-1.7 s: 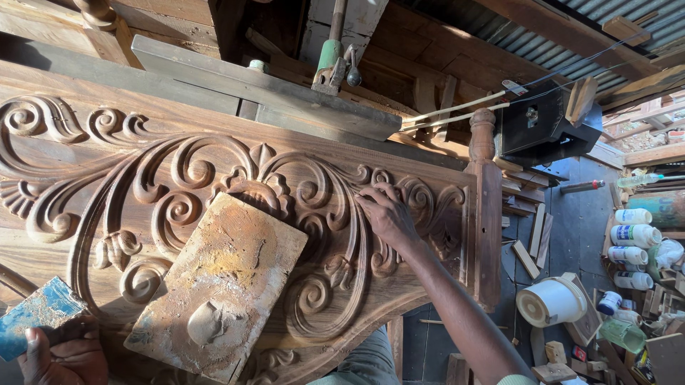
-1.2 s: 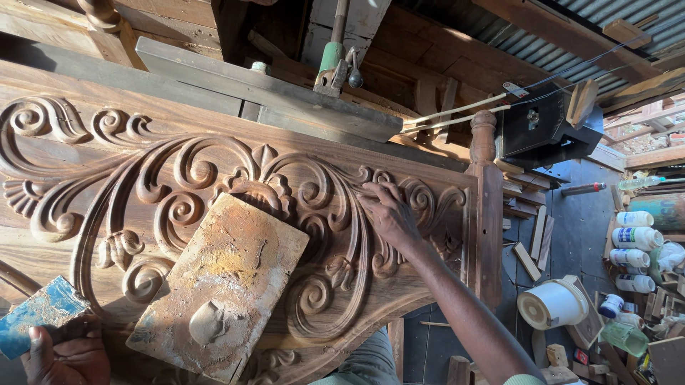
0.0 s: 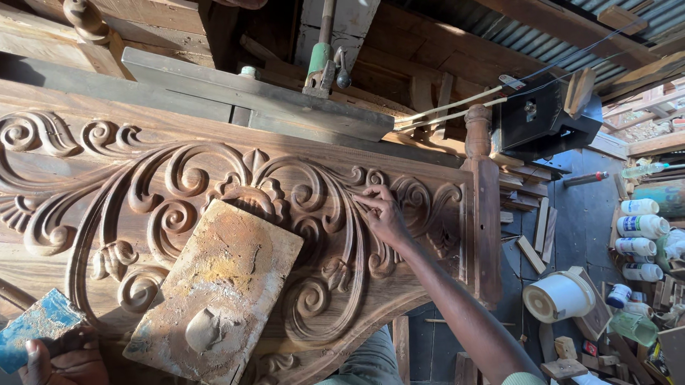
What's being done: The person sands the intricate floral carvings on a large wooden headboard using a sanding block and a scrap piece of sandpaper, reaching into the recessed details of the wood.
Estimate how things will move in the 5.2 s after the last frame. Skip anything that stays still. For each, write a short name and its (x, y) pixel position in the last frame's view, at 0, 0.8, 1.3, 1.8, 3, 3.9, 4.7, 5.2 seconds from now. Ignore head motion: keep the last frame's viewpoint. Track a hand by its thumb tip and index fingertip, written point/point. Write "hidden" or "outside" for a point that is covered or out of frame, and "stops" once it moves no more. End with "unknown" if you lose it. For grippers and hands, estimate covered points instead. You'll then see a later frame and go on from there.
blue metal putty scraper: (40, 328) (41, 327) (38, 329) (40, 329) (36, 327) (173, 358) outside (225, 381)
left hand: (37, 345)/(49, 332) (35, 346)/(51, 332) (38, 349)/(42, 331) (37, 351)/(43, 331) (36, 349)/(42, 341) (165, 377)/(159, 362) outside (209, 384)/(211, 369)
right hand: (373, 214)/(355, 200) (375, 213)/(356, 198) (373, 210)/(355, 197) (358, 215)/(343, 199) (354, 237)/(338, 233) outside/(364, 379) outside outside

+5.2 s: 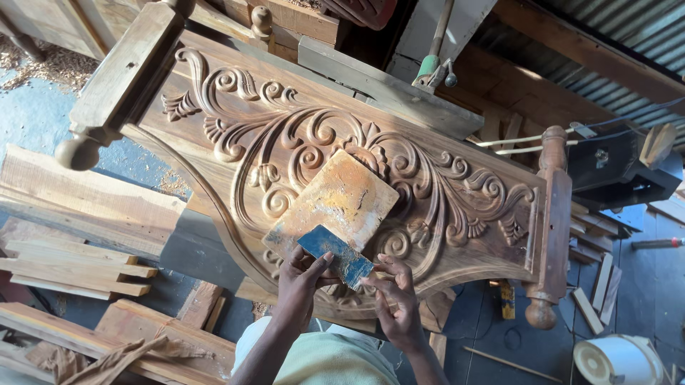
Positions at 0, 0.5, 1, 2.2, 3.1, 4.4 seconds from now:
blue metal putty scraper: (336, 257) (216, 163) (208, 160) (184, 166) stops
left hand: (327, 253)/(326, 248) (224, 164)/(216, 162) (221, 171)/(210, 174) (192, 173)/(190, 178) (193, 173)/(187, 172) (194, 169)/(188, 172)
right hand: (375, 293)/(363, 283) (444, 254)/(440, 244) (447, 190)/(441, 175) (434, 179)/(422, 153) (433, 183)/(417, 169) (422, 172)/(406, 162)

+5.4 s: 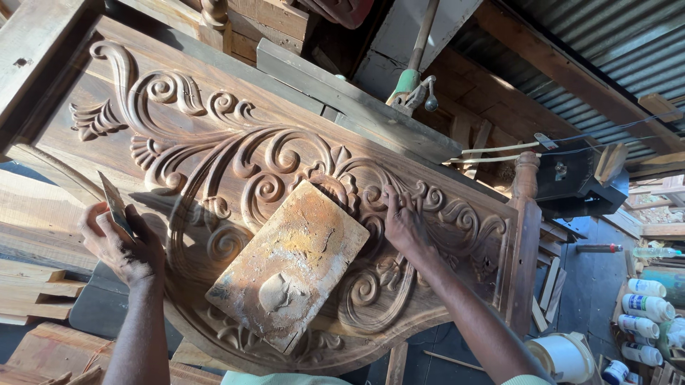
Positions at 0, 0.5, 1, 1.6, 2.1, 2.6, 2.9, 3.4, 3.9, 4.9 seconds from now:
right hand: (394, 213)/(391, 184) (397, 205)/(406, 174) (389, 215)/(406, 187) (371, 209)/(361, 186) (373, 210)/(357, 190) (368, 207)/(354, 193) (383, 204)/(365, 191) (373, 212)/(356, 197) (373, 207)/(352, 198) (372, 206)/(356, 200)

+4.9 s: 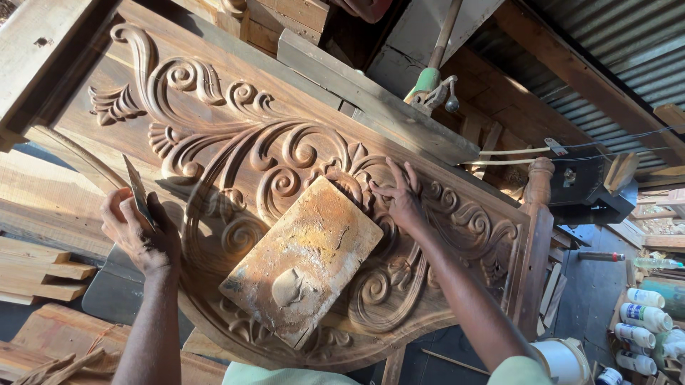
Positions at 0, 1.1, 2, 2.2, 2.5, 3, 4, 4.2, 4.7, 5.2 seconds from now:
blue metal putty scraper: (138, 190) (356, 315) (342, 280) (339, 273) (335, 278) (377, 318) (364, 326) (362, 322) (157, 219) (169, 213)
left hand: (152, 199)/(141, 201) (340, 326)/(356, 313) (238, 273)/(225, 256) (254, 265)/(245, 246) (255, 264)/(245, 250) (280, 288)/(268, 271) (360, 319)/(364, 302) (356, 314)/(359, 303) (167, 219)/(146, 222) (176, 215)/(156, 210)
right hand: (388, 202)/(372, 195) (343, 354)/(356, 307) (358, 307)/(333, 294) (341, 313)/(319, 288) (335, 322)/(320, 295) (390, 323)/(377, 300) (391, 315)/(394, 287) (398, 307)/(393, 291) (397, 209)/(387, 194) (386, 191)/(372, 183)

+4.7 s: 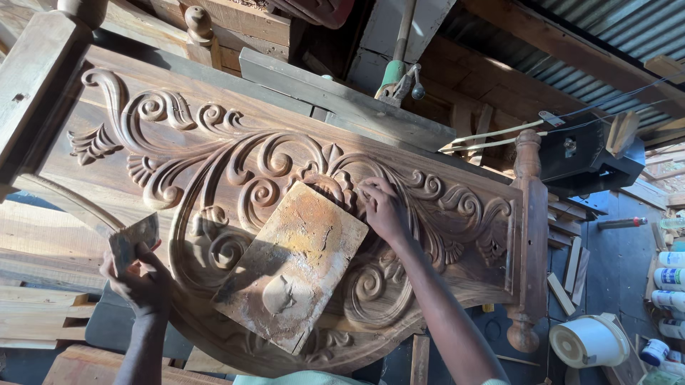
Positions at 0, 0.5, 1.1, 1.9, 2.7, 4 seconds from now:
left hand: (145, 241)/(124, 246) (152, 235)/(131, 233) (151, 235)/(132, 233) (146, 236)/(130, 234) (148, 236)/(132, 232) (144, 232)/(127, 229)
right hand: (372, 202)/(360, 188) (361, 186)/(347, 180) (364, 192)/(355, 166) (363, 204)/(357, 172) (365, 191)/(347, 179) (359, 186)/(346, 174)

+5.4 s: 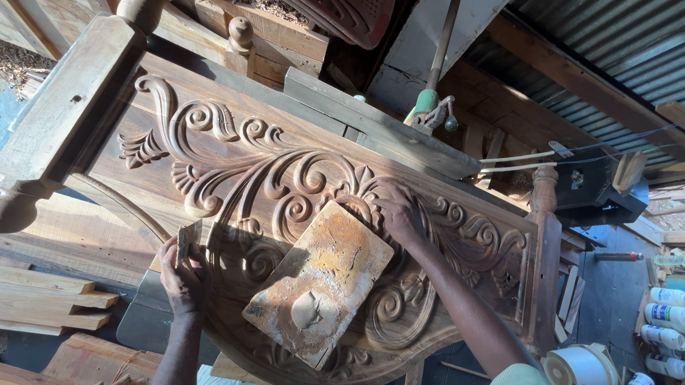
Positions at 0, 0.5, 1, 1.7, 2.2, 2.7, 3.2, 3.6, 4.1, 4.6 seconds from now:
blue metal putty scraper: (188, 241) (186, 243) (185, 243) (184, 242) (187, 240) (185, 242) (179, 245) (176, 246) (179, 248) (182, 247)
right hand: (390, 207)/(373, 201) (385, 208)/(370, 206) (390, 208)/(371, 211) (392, 215)/(370, 205) (389, 211)/(387, 197) (401, 258)/(394, 236) (359, 219)/(381, 192) (363, 212)/(385, 192) (382, 208)/(376, 190) (366, 215)/(365, 183)

